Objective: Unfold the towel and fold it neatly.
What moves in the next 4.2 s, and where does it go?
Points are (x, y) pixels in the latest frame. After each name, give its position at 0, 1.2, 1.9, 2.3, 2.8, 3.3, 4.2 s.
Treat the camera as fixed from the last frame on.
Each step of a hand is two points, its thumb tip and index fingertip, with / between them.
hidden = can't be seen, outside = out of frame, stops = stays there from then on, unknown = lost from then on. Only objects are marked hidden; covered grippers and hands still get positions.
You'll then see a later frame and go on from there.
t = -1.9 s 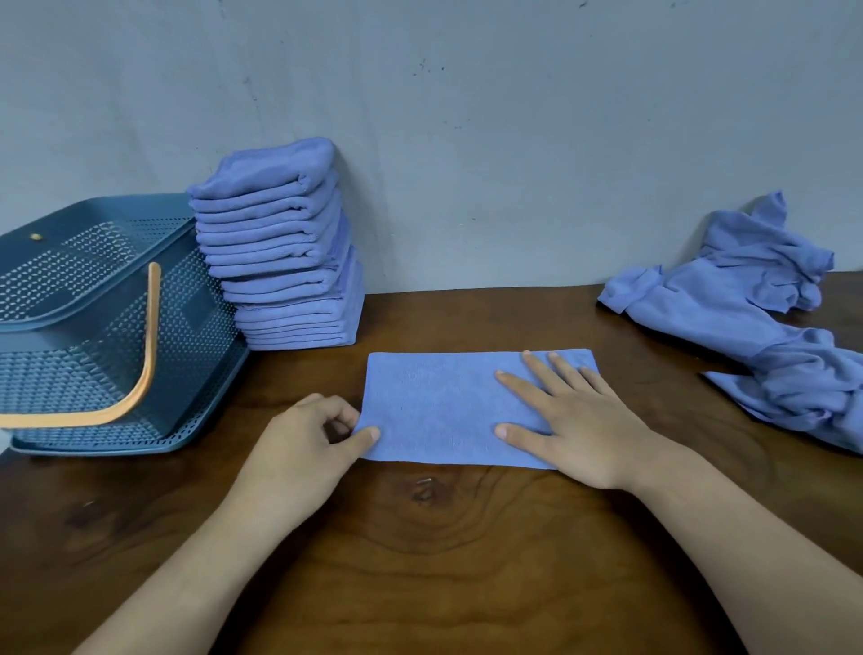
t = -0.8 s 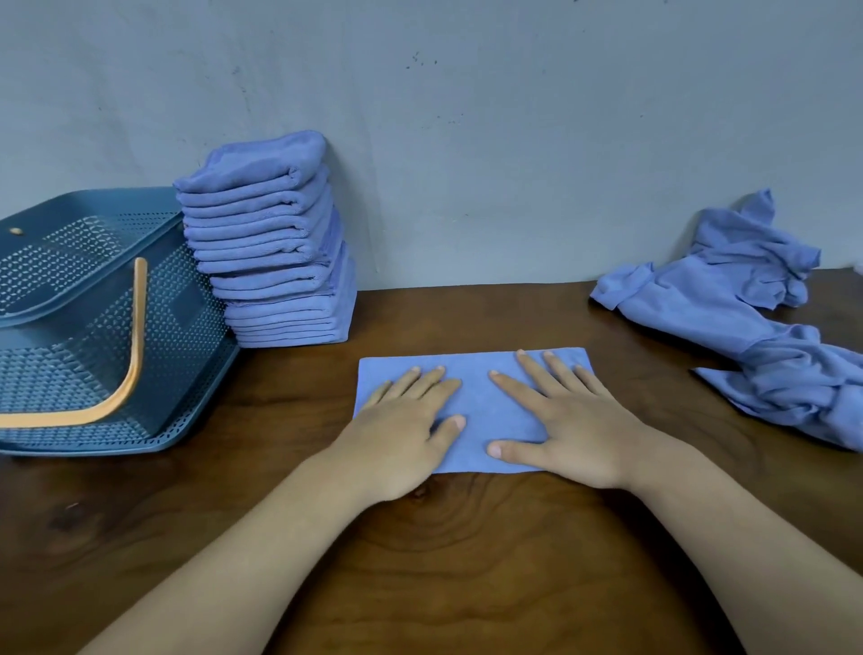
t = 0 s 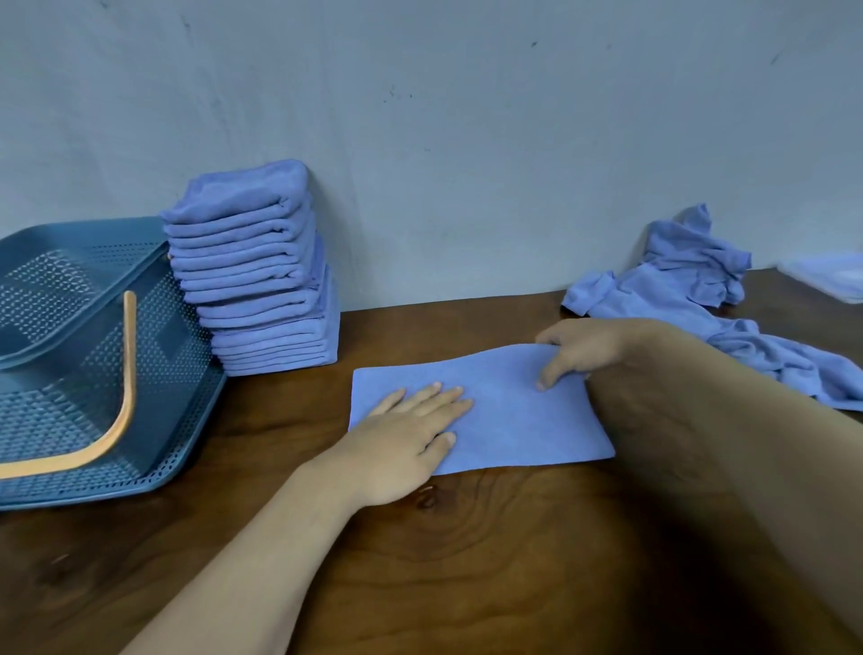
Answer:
blue towel: (483, 411) (428, 421) (406, 442) (409, 426) (407, 426) (417, 425) (417, 425)
left hand: (450, 428)/(472, 394) (333, 371)/(346, 370) (320, 382)/(335, 366) (317, 383)/(333, 366) (332, 364)/(343, 361) (394, 381)/(391, 350) (405, 392)/(362, 419)
right hand: (536, 390)/(541, 374) (484, 372)/(444, 308) (388, 409)/(357, 354) (411, 353)/(382, 333) (383, 440)/(391, 373) (387, 448)/(394, 371) (435, 389)/(445, 379)

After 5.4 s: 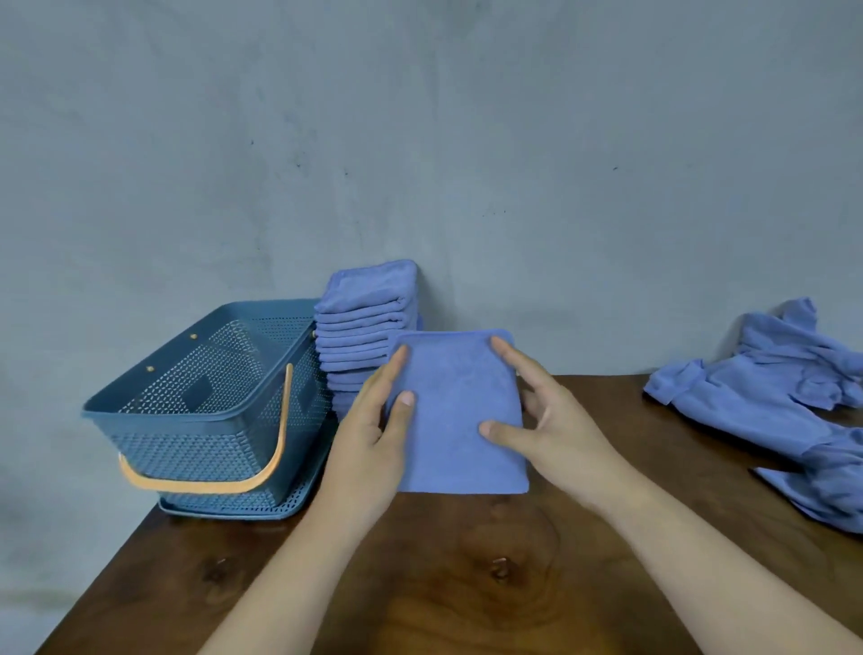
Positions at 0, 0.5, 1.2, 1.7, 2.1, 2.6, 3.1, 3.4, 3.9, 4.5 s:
blue towel: (456, 412) (366, 259) (366, 280) stops
blue towel: (825, 483) (825, 483) (825, 483) (825, 483) (825, 483) (825, 483) (812, 499) (635, 501) (618, 497) (563, 471)
blue towel: (735, 401) (735, 401) (735, 401) (735, 401) (735, 401) (735, 401) (735, 401) (735, 401) (699, 404) (796, 448)
left hand: (412, 396)/(404, 350) (321, 254)/(325, 213) (320, 279)/(334, 264) (310, 257)/(329, 249) (426, 330)/(434, 322) (644, 472)/(643, 451) (636, 481)/(646, 475) (570, 449)/(577, 432) (623, 528)/(611, 481) (576, 502)/(548, 470)
right hand: (482, 427)/(495, 345) (390, 262)/(402, 211) (396, 278)/(386, 270) (419, 252)/(426, 238) (519, 297)/(521, 285) (728, 445)/(733, 414) (796, 521)/(825, 506) (656, 446)/(646, 465) (666, 447)/(652, 427) (662, 440)/(663, 450)

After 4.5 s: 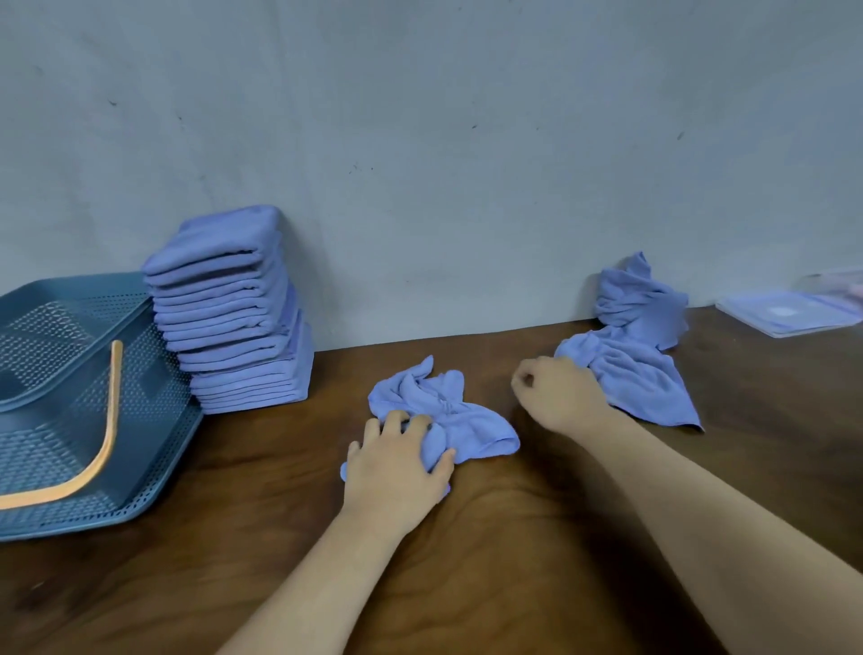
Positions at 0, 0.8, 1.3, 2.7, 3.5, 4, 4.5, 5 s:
blue towel: (438, 420) (440, 421) (465, 456) (446, 429) (440, 408) (450, 405) (443, 368) (442, 440)
left hand: (449, 447)/(427, 422) (429, 402)/(422, 442) (434, 428)/(416, 486) (383, 411)/(392, 399) (341, 405)/(354, 404) (419, 452)/(424, 410) (324, 366)/(334, 370) (382, 406)/(390, 421)
right hand: (526, 380)/(528, 390) (451, 416)/(446, 393) (476, 404)/(462, 393) (486, 395)/(464, 385) (492, 400)/(482, 396) (475, 404)/(479, 405) (516, 345)/(499, 307) (493, 401)/(468, 393)

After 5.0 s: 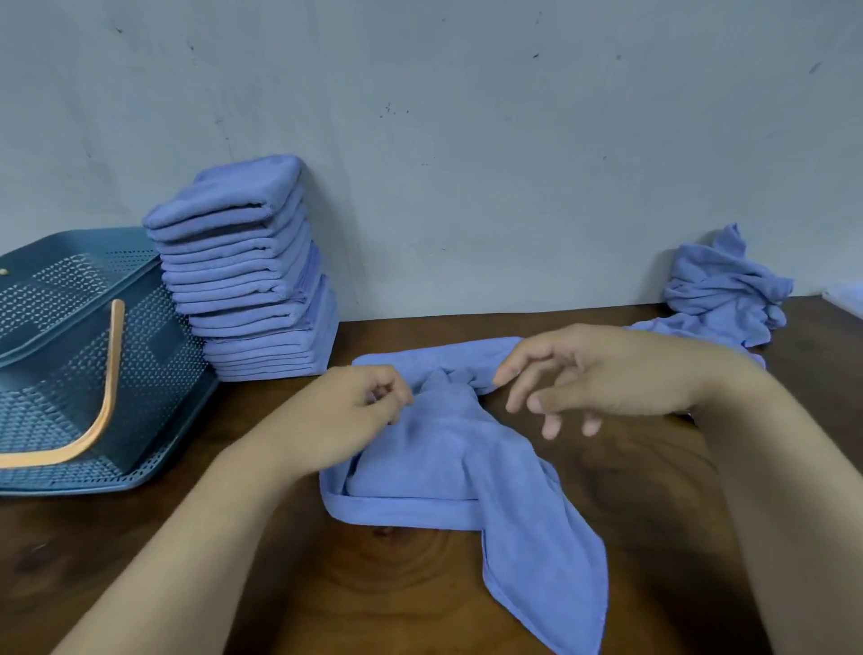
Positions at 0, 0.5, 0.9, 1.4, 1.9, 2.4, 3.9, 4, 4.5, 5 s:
blue towel: (458, 466) (474, 481) (449, 501) (468, 489) (452, 494) (468, 491) (457, 518) (450, 530) (456, 569) (481, 609)
left hand: (399, 393)/(408, 411) (478, 525)/(477, 518) (480, 469)/(469, 463) (472, 554)/(467, 559) (414, 403)/(406, 379) (397, 394)/(409, 381) (353, 514)/(375, 506) (353, 548)/(368, 550) outside/(369, 653) outside
right hand: (533, 401)/(503, 388) (523, 469)/(519, 452) (494, 408)/(475, 401) (525, 379)/(522, 351) (523, 369)/(534, 370) (557, 442)/(548, 441) (591, 429)/(585, 424) (590, 462)/(590, 469) (555, 651)/(528, 610) (730, 652)/outside

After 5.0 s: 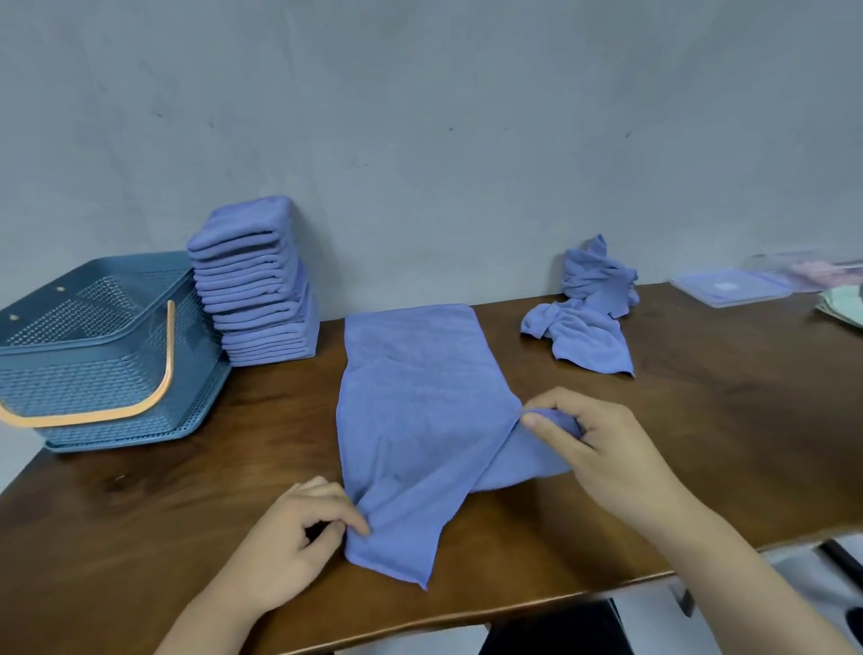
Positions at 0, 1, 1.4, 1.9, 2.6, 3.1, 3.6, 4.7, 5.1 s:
blue towel: (425, 432) (431, 442) (428, 445) (426, 442) (430, 421) (424, 389) (422, 387) (429, 480) (433, 479)
left hand: (342, 521)/(372, 529) (345, 481)/(355, 455) (304, 572)/(360, 561) (355, 541)/(355, 549) (348, 469)/(360, 456) (321, 387)/(340, 362) (391, 383)/(388, 369) (392, 497)/(381, 451) (357, 396)/(347, 380)
right hand: (530, 416)/(520, 425) (489, 431)/(481, 400) (501, 488)/(499, 487) (508, 506)/(508, 510) (537, 456)/(525, 434) (504, 350)/(481, 340) (458, 379)/(456, 361) (473, 487)/(472, 439) (468, 374)/(466, 355)

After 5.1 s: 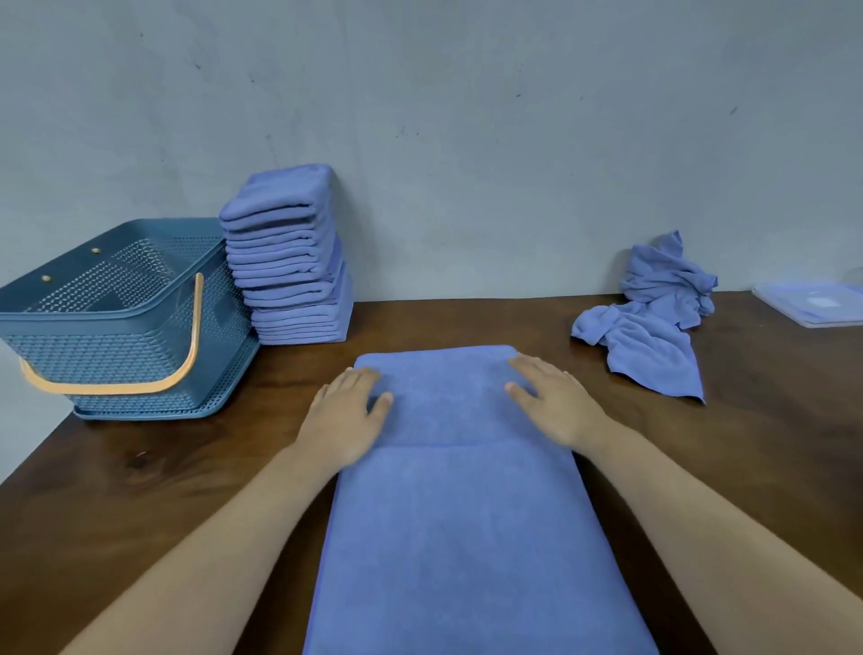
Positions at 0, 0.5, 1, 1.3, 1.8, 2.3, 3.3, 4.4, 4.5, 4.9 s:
blue towel: (461, 493) (455, 472) (456, 479) (460, 480) (454, 457) (450, 446) (454, 437) (451, 448) stops
left hand: (387, 394)/(378, 374) (363, 380)/(367, 352) (355, 446)/(354, 451) (352, 457)/(345, 455) (324, 363)/(326, 368) (352, 363)/(356, 364) (352, 348)/(357, 345) (360, 407)/(346, 424) (357, 406)/(347, 423) (341, 402)/(343, 406)
right hand: (511, 382)/(510, 359) (507, 373)/(506, 345) (542, 426)/(547, 438) (550, 440)/(546, 442) (565, 346)/(555, 333) (522, 357)/(506, 357) (527, 351)/(508, 347) (531, 399)/(535, 399) (532, 398)/(536, 398) (534, 399)/(533, 386)

